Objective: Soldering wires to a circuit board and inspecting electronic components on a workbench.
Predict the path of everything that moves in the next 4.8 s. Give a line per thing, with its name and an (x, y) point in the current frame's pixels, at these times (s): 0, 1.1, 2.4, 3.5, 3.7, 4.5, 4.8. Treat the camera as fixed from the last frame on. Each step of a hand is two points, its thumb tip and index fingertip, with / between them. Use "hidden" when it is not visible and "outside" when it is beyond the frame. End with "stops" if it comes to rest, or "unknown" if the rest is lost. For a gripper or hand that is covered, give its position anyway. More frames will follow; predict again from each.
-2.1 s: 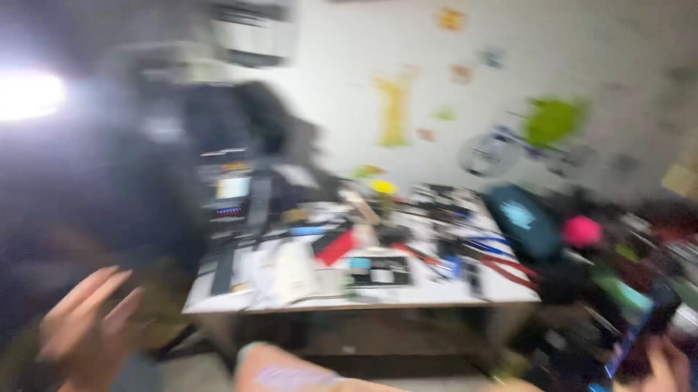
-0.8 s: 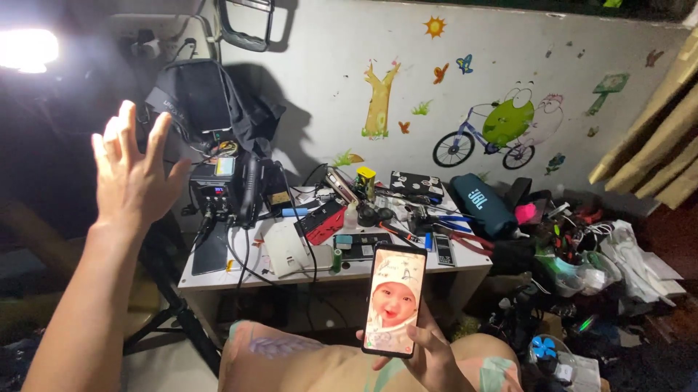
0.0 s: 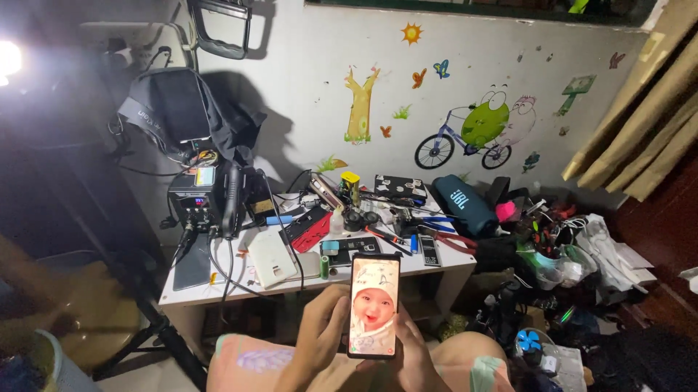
smartphone with lit screen: (374, 306) (362, 316) (285, 298) (198, 200) (265, 235) (312, 264) (318, 266)
left hand: (345, 298)/(356, 305) (335, 312)/(345, 320) (258, 308)/(272, 313) (160, 213)/(179, 237) (231, 241)/(244, 258) (284, 268)/(293, 286) (289, 270)/(298, 292)
right hand: (394, 316)/(378, 292) (372, 332)/(368, 306) (318, 311)/(314, 292) (324, 310)/(326, 279) (319, 293)/(320, 259) (331, 301)/(344, 258) (325, 304)/(350, 255)

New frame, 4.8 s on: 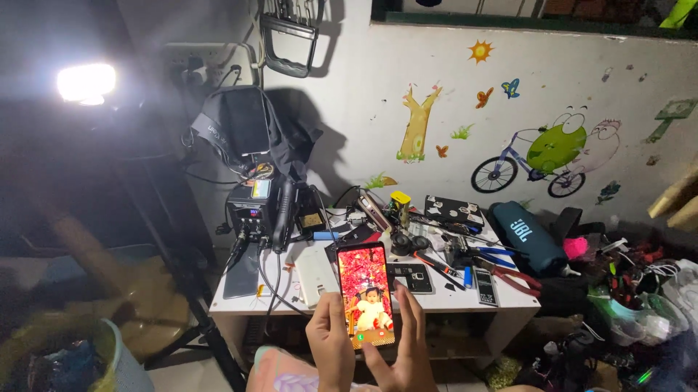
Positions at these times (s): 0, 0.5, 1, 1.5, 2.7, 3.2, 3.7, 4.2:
smartphone with lit screen: (365, 296) (367, 301) (371, 304) (372, 304) (301, 305) (308, 306) (317, 306) (335, 313)
left hand: (335, 297)/(342, 321) (339, 302)/(352, 317) (341, 303)/(355, 319) (344, 303)/(355, 320) (263, 312)/(284, 325) (271, 313)/(292, 321) (279, 311)/(303, 314) (300, 317)/(320, 325)
right hand: (370, 340)/(399, 289) (394, 338)/(418, 290) (388, 341)/(397, 298) (393, 339)/(386, 312) (331, 355)/(313, 345) (333, 358)/(321, 329) (351, 380)/(337, 330) (352, 354)/(346, 311)

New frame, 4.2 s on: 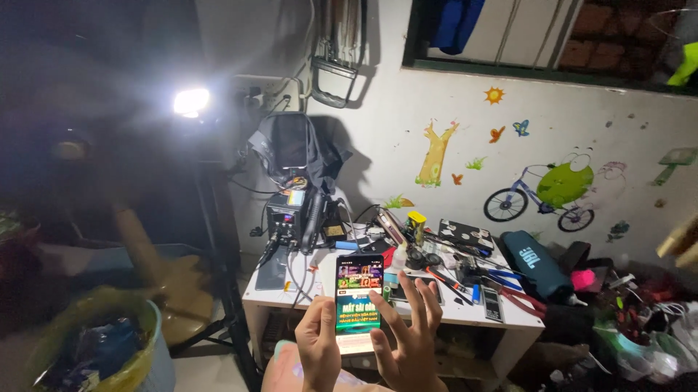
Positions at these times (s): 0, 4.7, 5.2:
right hand: (376, 329)/(371, 296) outside outside

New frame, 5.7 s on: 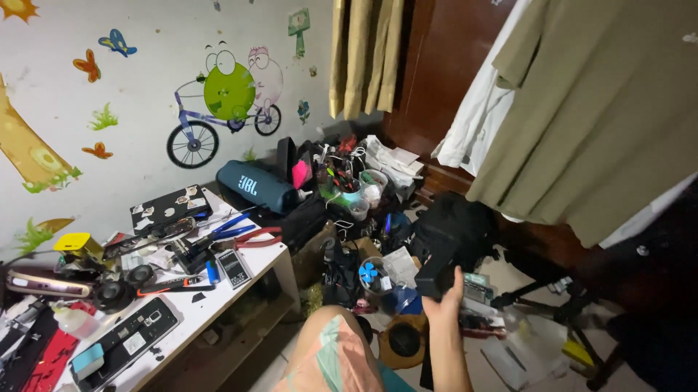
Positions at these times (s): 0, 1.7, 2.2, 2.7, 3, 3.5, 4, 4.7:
black rectangular portable speaker: (437, 277) outside outside outside outside outside outside outside
left hand: (329, 343)/(308, 356) outside outside outside outside outside outside outside
right hand: (457, 265)/(442, 255) outside outside outside outside outside stops

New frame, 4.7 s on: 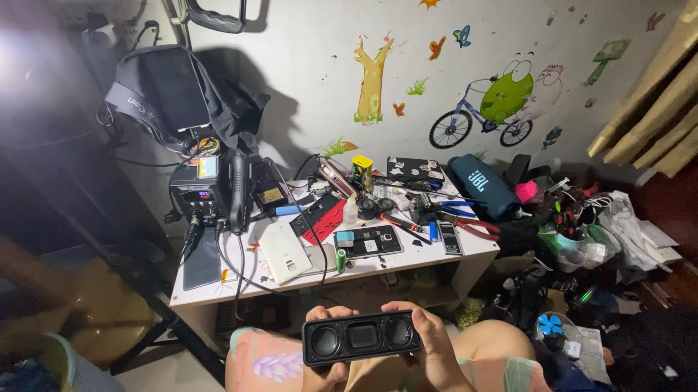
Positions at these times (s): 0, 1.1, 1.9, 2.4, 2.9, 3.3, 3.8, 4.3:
left hand: (341, 368)/(328, 318) (342, 376)/(328, 322) (343, 375)/(326, 299) (347, 360)/(329, 300) (347, 353)/(324, 314) (350, 354)/(323, 311) (350, 343)/(321, 315) (350, 339)/(322, 315)
right hand: (414, 304)/(383, 313) (415, 307)/(384, 314) (426, 326)/(401, 304) (429, 333)/(414, 291) (401, 325)/(398, 290) (403, 322)/(395, 293) (397, 315)/(385, 294) (398, 316)/(386, 295)

